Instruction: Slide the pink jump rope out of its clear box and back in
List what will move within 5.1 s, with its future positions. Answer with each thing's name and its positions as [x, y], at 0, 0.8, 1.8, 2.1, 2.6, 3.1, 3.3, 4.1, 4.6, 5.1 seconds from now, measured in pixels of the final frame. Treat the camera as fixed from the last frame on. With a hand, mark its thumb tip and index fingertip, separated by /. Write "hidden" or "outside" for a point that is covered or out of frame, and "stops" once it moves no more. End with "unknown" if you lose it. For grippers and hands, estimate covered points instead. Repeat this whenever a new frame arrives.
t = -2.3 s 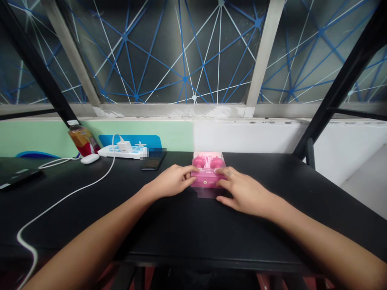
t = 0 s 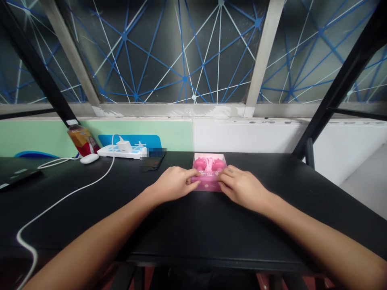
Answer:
left hand: [198, 183]/[200, 178] [198, 182]/[197, 186] [197, 184]/[200, 183] [196, 184]/[201, 183] [197, 183]/[201, 183] [196, 184]/[200, 181] [193, 184]/[200, 180] [191, 184]/[201, 181] [190, 185]/[202, 180] [193, 181]/[202, 181]

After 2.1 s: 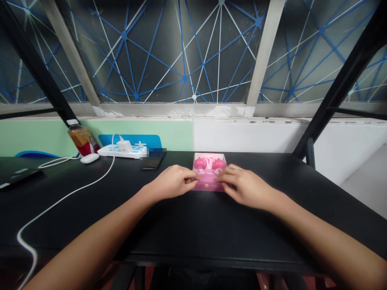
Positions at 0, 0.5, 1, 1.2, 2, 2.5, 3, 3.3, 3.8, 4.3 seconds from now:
pink cardboard insert with bear print: [209, 183] [209, 183] [210, 182] [209, 182] [210, 182] [210, 182] [210, 183] [210, 190] [208, 190] [206, 191]
right hand: [226, 186]/[217, 184] [226, 185]/[216, 183] [226, 185]/[216, 182] [224, 181]/[218, 180] [226, 180]/[219, 181] [226, 180]/[220, 181] [226, 183]/[218, 177] [225, 200]/[214, 179] [219, 196]/[211, 190] [220, 200]/[208, 195]

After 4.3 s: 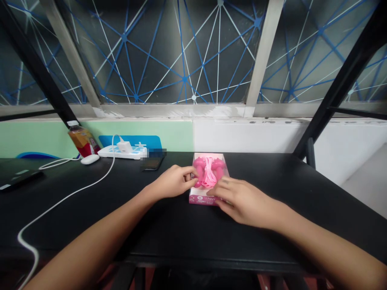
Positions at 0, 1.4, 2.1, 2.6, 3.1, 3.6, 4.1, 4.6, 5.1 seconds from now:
pink jump rope: [209, 172] [217, 203] [217, 209] [214, 211] [212, 202] [213, 207] [215, 210] [216, 207] [214, 201]
clear plastic box: [210, 169] [207, 156] [208, 160] stops
pink cardboard insert with bear print: [206, 193] [214, 236] [220, 242] [217, 244] [215, 232] [215, 237] [217, 239] [218, 236] [216, 233]
left hand: [196, 181]/[198, 180] [195, 161]/[195, 162] [193, 163]/[196, 155] [204, 199]/[200, 190] [201, 190]/[195, 183] [200, 195]/[202, 186] [201, 195]/[203, 189] [205, 195]/[204, 187] [204, 191]/[202, 182]
right hand: [220, 202]/[208, 198] outside [245, 253]/[226, 247] [222, 198]/[222, 193] [219, 190]/[220, 185] [225, 197]/[218, 183] [225, 199]/[215, 188] [224, 195]/[216, 187] [210, 219]/[210, 201]

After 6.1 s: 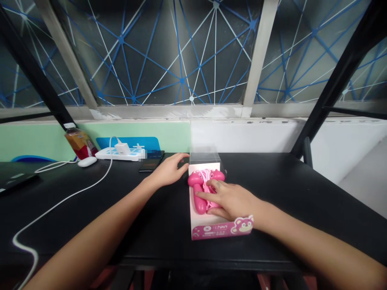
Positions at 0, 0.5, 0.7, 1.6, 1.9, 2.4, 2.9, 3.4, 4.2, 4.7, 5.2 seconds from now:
pink jump rope: [206, 189] [204, 196] [203, 196] [206, 188] [207, 180] [205, 180] [206, 168] [204, 170] [203, 166] stops
clear plastic box: [204, 159] [203, 158] [202, 158] [204, 160] [206, 163] [205, 163] [207, 165] [206, 169] [204, 172] stops
pink cardboard insert with bear print: [210, 217] [207, 225] [206, 226] [209, 216] [209, 208] [207, 207] [205, 190] [205, 189] [203, 181] stops
left hand: [189, 164]/[191, 157] [192, 166]/[191, 166] [191, 171]/[194, 164] [188, 174]/[197, 169] [188, 179]/[199, 174] [188, 176]/[198, 171] [190, 177]/[198, 175] [193, 177]/[197, 177] [188, 185]/[193, 176] [187, 185]/[193, 175] [189, 182]/[193, 176]
right hand: [210, 210]/[197, 195] [207, 222]/[194, 202] [206, 223]/[193, 202] [209, 206]/[197, 190] [208, 200]/[201, 186] [200, 282]/[196, 245] [202, 227]/[198, 203] [219, 191]/[211, 173] [221, 184]/[218, 175] [226, 189]/[215, 173] [222, 185]/[216, 175]

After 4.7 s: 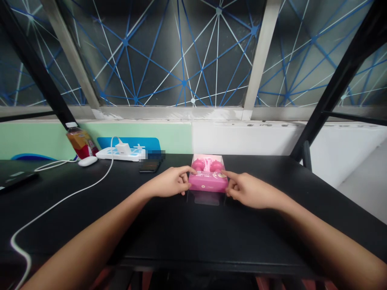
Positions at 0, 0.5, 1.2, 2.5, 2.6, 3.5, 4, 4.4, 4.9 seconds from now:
right hand: [229, 190]/[218, 175] [225, 186]/[220, 177] [216, 203]/[213, 188] [219, 185]/[215, 187] [220, 185]/[216, 187] [219, 190]/[217, 190] [224, 188]/[213, 185] [225, 182]/[216, 182] [226, 189]/[213, 180]

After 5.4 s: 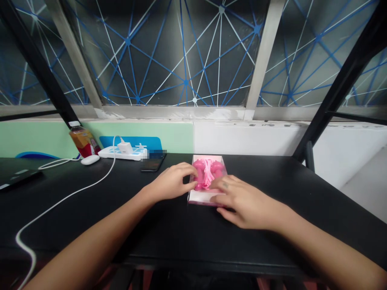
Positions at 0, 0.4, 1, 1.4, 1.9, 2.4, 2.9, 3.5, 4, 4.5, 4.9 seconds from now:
pink jump rope: [209, 174] [210, 176] [214, 204] [217, 207] [216, 206] [215, 205] [214, 206] [214, 203] [210, 200] [209, 195] [210, 196]
clear plastic box: [209, 172] [211, 170] [211, 162] [212, 162] [212, 162] [212, 162] [212, 162] [212, 162] [212, 162] [208, 160] [212, 161]
pink cardboard insert with bear print: [206, 194] [207, 200] [213, 237] [218, 235] [218, 235] [218, 235] [218, 235] [216, 232] [211, 229] stops
left hand: [196, 183]/[200, 179] [196, 176]/[200, 174] [199, 169]/[200, 167] [203, 178]/[203, 171] [205, 195]/[206, 189] [204, 190]/[205, 182] [205, 194]/[205, 187] [202, 192]/[205, 184] [200, 177]/[207, 162] [201, 182]/[200, 175] [199, 185]/[205, 177]
right hand: [221, 210]/[212, 205] [222, 228]/[219, 236] outside [230, 193]/[225, 191] [226, 196]/[221, 187] [226, 196]/[221, 186] [225, 196]/[221, 188] [224, 192]/[223, 189] [211, 221]/[200, 203] [213, 220]/[199, 203] [213, 217]/[200, 205]

